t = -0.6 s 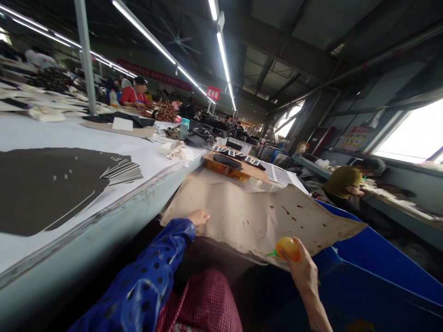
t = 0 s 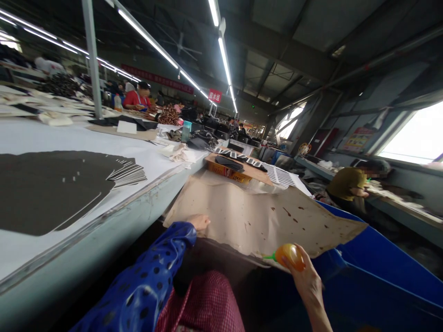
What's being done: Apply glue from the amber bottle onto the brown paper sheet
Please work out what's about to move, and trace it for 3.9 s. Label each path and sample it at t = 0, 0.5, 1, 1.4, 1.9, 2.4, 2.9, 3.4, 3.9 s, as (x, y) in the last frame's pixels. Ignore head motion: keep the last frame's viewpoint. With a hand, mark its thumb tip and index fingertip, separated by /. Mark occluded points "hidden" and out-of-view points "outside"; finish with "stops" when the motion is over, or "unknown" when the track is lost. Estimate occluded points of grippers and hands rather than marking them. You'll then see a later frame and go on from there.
amber glue bottle with green nozzle: (288, 256) (288, 256) (260, 242) (265, 240) (268, 242) (259, 246) (264, 245) stops
right hand: (286, 255)/(298, 247) (289, 253)/(299, 248) (257, 241)/(268, 232) (259, 239)/(271, 229) (260, 241)/(273, 230) (256, 244)/(268, 234) stops

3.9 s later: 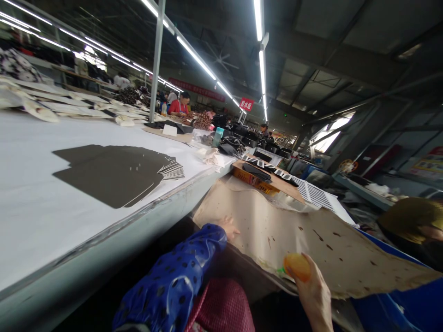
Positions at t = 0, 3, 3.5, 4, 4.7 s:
amber glue bottle with green nozzle: (296, 267) (235, 229) (242, 233) (242, 230) (233, 225)
left hand: (234, 239)/(237, 231) (230, 217)/(225, 221) unknown
right hand: (289, 265)/(303, 256) (231, 230)/(240, 220) (237, 232)/(246, 222) (237, 230)/(246, 221) (228, 226)/(238, 215)

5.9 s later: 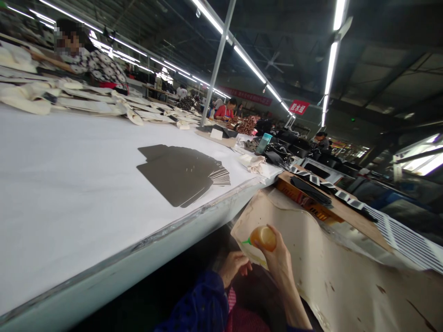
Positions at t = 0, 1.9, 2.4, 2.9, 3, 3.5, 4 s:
amber glue bottle with green nozzle: (263, 239) (290, 261) (288, 260) (261, 234) (258, 230) (265, 223) hidden
right hand: (256, 239)/(267, 226) (285, 261)/(296, 248) (283, 257)/(296, 247) (256, 232)/(269, 225) (253, 230)/(265, 221) (258, 222)/(271, 217) unknown

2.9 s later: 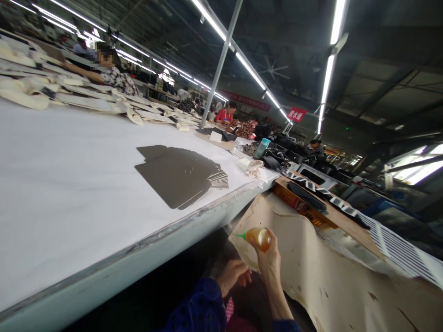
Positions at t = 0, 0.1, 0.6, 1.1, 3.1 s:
amber glue bottle with green nozzle: (258, 238) (255, 234) (262, 228) hidden (297, 264)
left hand: (249, 264)/(251, 275) (249, 264)/(250, 275) (246, 264)/(249, 274) (240, 257)/(244, 269) (215, 244)/(218, 249)
right hand: (253, 236)/(266, 229) (250, 235)/(262, 225) (255, 226)/(268, 221) unknown

